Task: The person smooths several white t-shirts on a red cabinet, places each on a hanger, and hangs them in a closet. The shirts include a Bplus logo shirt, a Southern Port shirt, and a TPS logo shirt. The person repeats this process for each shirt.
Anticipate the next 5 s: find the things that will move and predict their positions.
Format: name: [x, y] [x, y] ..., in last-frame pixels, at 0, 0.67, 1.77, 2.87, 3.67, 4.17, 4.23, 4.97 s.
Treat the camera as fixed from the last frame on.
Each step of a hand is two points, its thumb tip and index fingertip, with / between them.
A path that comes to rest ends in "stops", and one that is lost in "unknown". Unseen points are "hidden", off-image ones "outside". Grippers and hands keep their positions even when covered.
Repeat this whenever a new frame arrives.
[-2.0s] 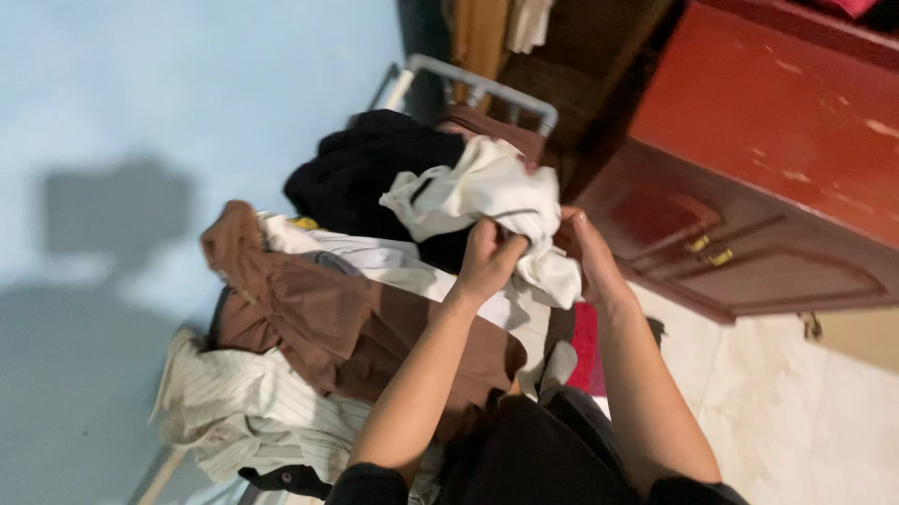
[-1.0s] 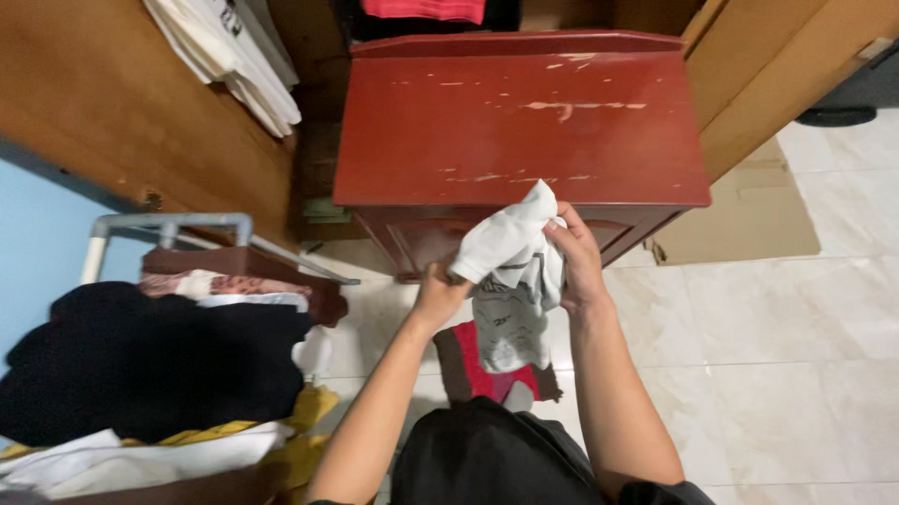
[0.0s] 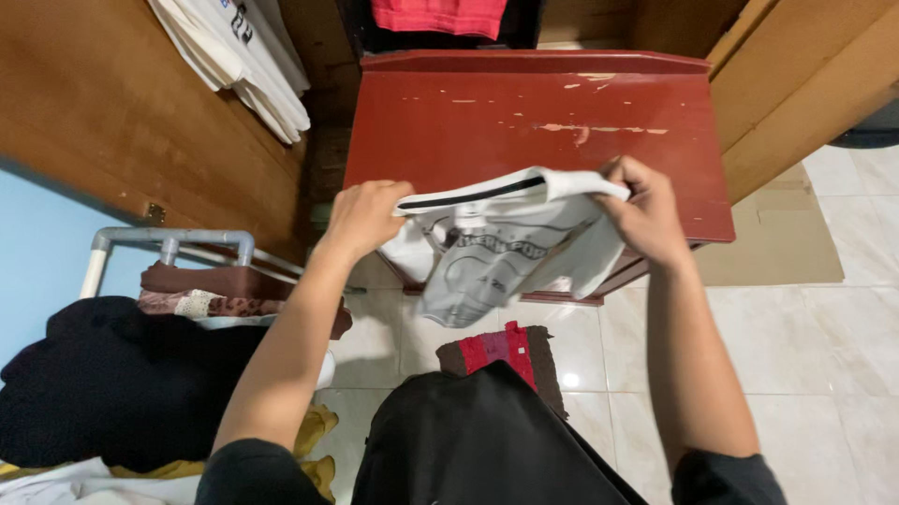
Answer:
white Southern Port t-shirt: [492, 245] [523, 217] [540, 163] [519, 167] [516, 166] [531, 158] [529, 163] [521, 165]
left hand: [408, 213]/[413, 195] [393, 170]/[400, 161] [428, 74]/[417, 63] [458, 117]/[461, 92] [605, 141]/[611, 114] [515, 191]/[501, 166] [508, 199]/[495, 175] [429, 228]/[424, 207]
right hand: [591, 193]/[613, 198] [682, 172]/[701, 172] [678, 97]/[695, 93] [621, 113]/[620, 96] [675, 155]/[676, 129] [577, 211]/[577, 179] [576, 217]/[575, 188] [611, 218]/[616, 197]

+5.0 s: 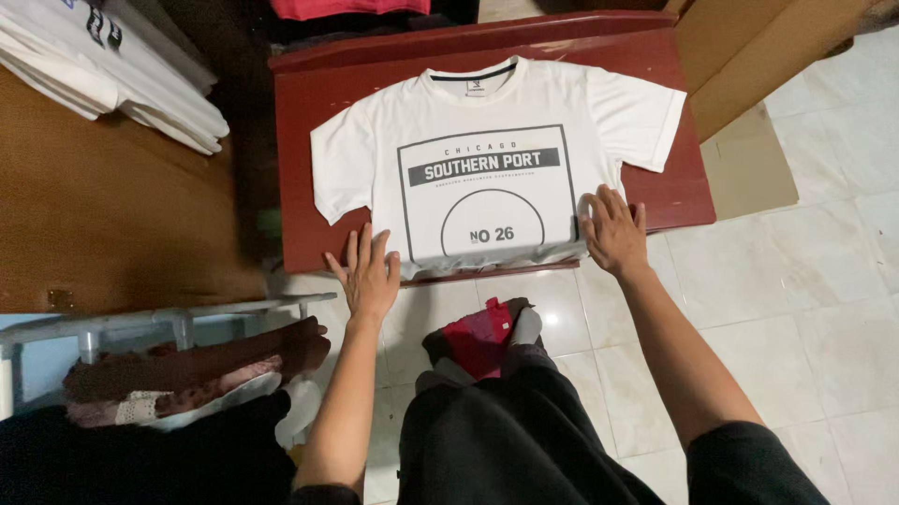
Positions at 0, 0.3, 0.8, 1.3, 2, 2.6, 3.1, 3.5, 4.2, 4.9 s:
white Southern Port t-shirt: [485, 175] [495, 170] [491, 190] [481, 181] [490, 184] [480, 179] [472, 177] [486, 171] [511, 178] [508, 182]
left hand: [395, 258]/[385, 234] [428, 207]/[424, 185] [442, 131]/[436, 107] [344, 148]/[325, 125] [316, 163]/[304, 151] [334, 212]/[319, 212] [327, 195]/[311, 172] [353, 192]/[336, 162] [436, 208]/[421, 172] [472, 207]/[457, 179]
right hand: [585, 221]/[589, 197] [567, 192]/[572, 163] [537, 112]/[542, 81] [459, 137]/[455, 103] [372, 146]/[376, 116] [331, 186]/[323, 158] [333, 171]/[328, 144] [377, 175]/[372, 144] [568, 199]/[573, 167] [578, 191]/[580, 162]

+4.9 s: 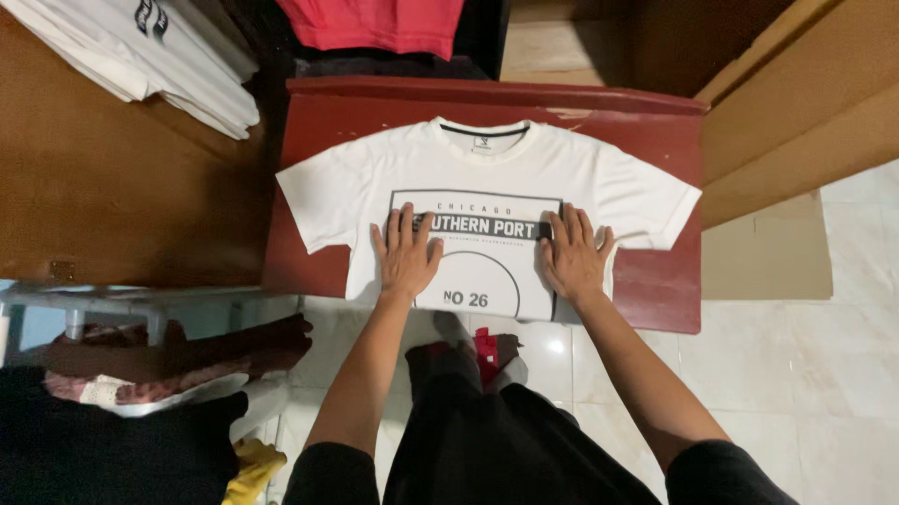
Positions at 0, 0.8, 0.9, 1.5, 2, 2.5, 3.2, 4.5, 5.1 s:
white Southern Port t-shirt: [478, 227] [473, 217] [468, 218] [483, 228] [475, 225] [474, 221] [475, 229] [446, 195] [446, 195]
left hand: [439, 247]/[428, 217] [455, 173]/[446, 139] [514, 195]/[511, 161] [566, 226]/[568, 195] [527, 261]/[524, 233] [405, 283]/[394, 253] [419, 184]/[412, 155] outside outside
right hand: [546, 246]/[553, 217] [552, 175]/[561, 143] [561, 182]/[571, 148] [610, 238]/[621, 202] [578, 282]/[586, 247] [562, 284]/[573, 252] [545, 176]/[554, 147] [154, 36]/outside outside

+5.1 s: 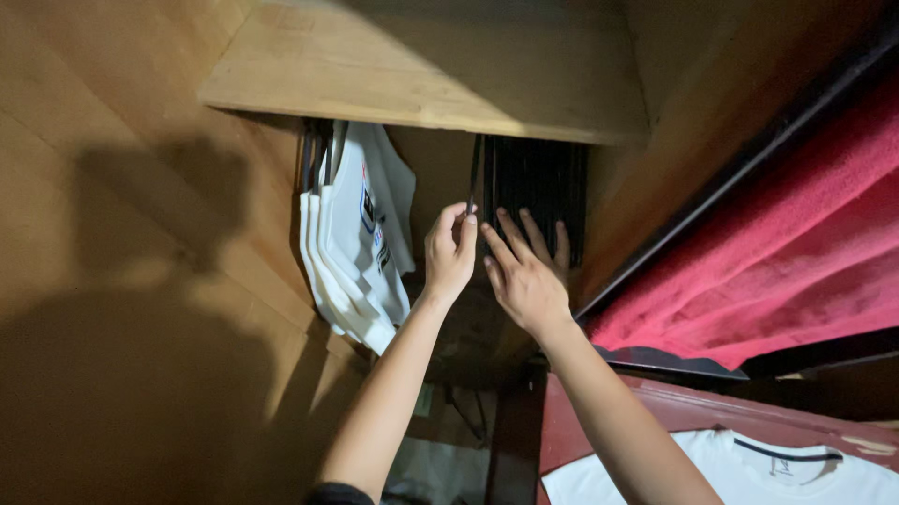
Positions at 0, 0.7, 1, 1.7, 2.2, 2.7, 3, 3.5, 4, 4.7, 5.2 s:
white Southern Port t-shirt: [744, 474] [744, 474] [744, 474] [744, 474] [744, 474] outside outside outside outside outside outside
black plastic hanger: [475, 175] [487, 254] [530, 356] outside outside [890, 503] [862, 492] outside outside [896, 481] [856, 477]
left hand: [472, 217]/[470, 208] [506, 362]/[503, 344] [533, 408]/[534, 411] outside outside [718, 454]/[724, 439] [832, 495]/[829, 470] outside [721, 407]/[722, 398] [699, 414]/[692, 412] [770, 458]/[763, 453]
right hand: [488, 263]/[486, 223] [496, 319]/[498, 286] [550, 401]/[536, 371] outside outside outside outside/[886, 489] outside outside outside [882, 485]/[873, 474]

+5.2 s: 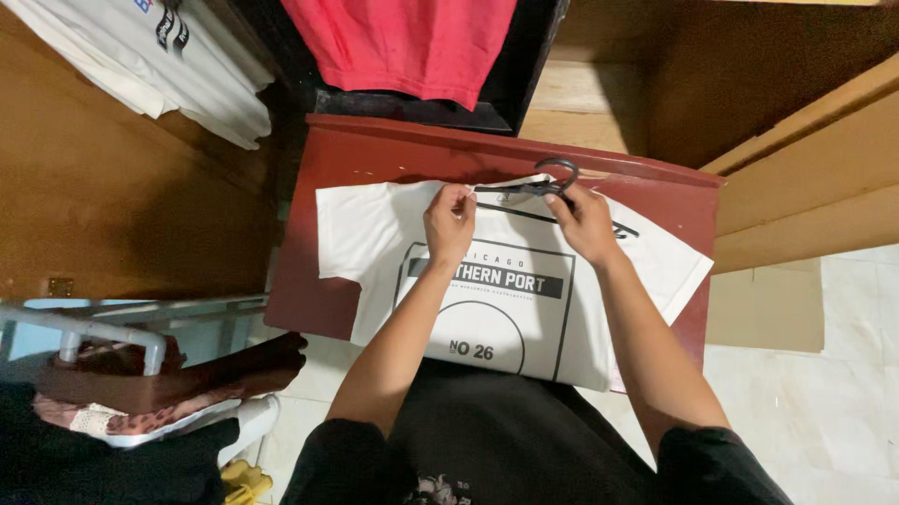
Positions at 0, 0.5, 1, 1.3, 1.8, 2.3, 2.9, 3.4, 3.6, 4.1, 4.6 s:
white Southern Port t-shirt: [492, 285] [484, 285] [478, 282] [461, 283] [439, 286] [463, 321] [470, 383] [452, 369] [452, 362] [450, 359] [436, 341]
black plastic hanger: [534, 196] [521, 195] [491, 190] [484, 177] [434, 175] [462, 261] [455, 327] [442, 318] [468, 299] [457, 298] [399, 272]
left hand: [472, 193]/[467, 190] [467, 193]/[458, 186] [463, 190]/[455, 184] [456, 186]/[451, 173] [405, 182]/[401, 168] [423, 269]/[423, 254] [421, 334]/[418, 317] [406, 337]/[401, 311] [368, 333]/[345, 280] [409, 315]/[384, 307] [355, 287]/[332, 290]
right hand: [548, 197]/[549, 193] [531, 187]/[529, 183] [505, 197]/[520, 176] [448, 225]/[458, 208] [508, 270]/[515, 259] [607, 324]/[597, 302] [603, 379]/[618, 346] [536, 341]/[545, 329] [556, 325]/[561, 313] [543, 322]/[547, 310] [567, 339]/[581, 319]

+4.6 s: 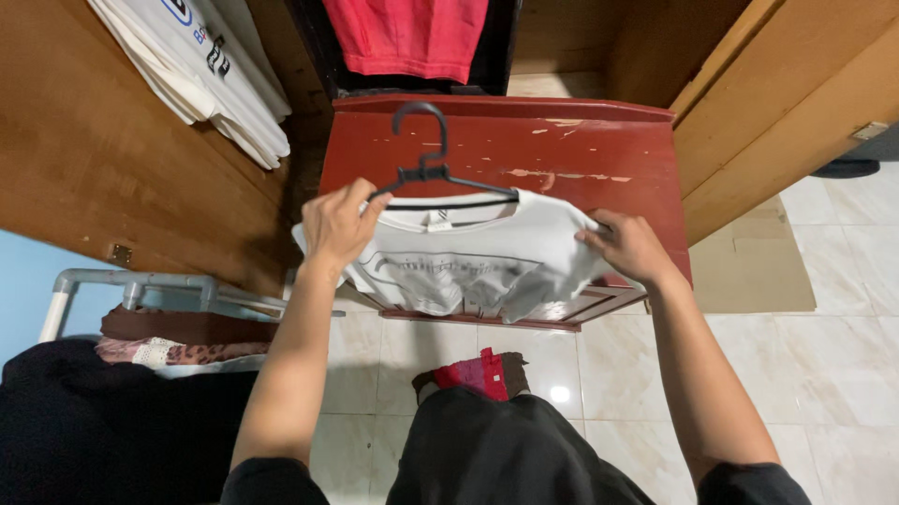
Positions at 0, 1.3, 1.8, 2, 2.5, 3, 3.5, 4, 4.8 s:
white Southern Port t-shirt: [457, 264] [401, 300] [311, 322] [282, 305] [218, 211] [195, 110] [119, 64] [107, 85] [102, 41]
black plastic hanger: [426, 180] [395, 227] [279, 251] [234, 218] [182, 122] [150, 35] outside outside outside
left hand: [389, 195]/[368, 200] [221, 313]/[205, 267] [223, 269]/[218, 254] [200, 265]/[181, 239] [210, 235]/[203, 219] [173, 156]/[168, 144] [73, 60]/[48, 41] [102, 108]/[94, 107] [138, 122]/[129, 111]
right hand: [573, 236]/[581, 222] [487, 238]/[486, 241] [397, 284]/[403, 288] [333, 260]/[335, 269] [248, 185]/[246, 185] [196, 99]/[203, 103] [96, 23]/[109, 28] [78, 58]/[79, 45] [129, 101]/[125, 79]

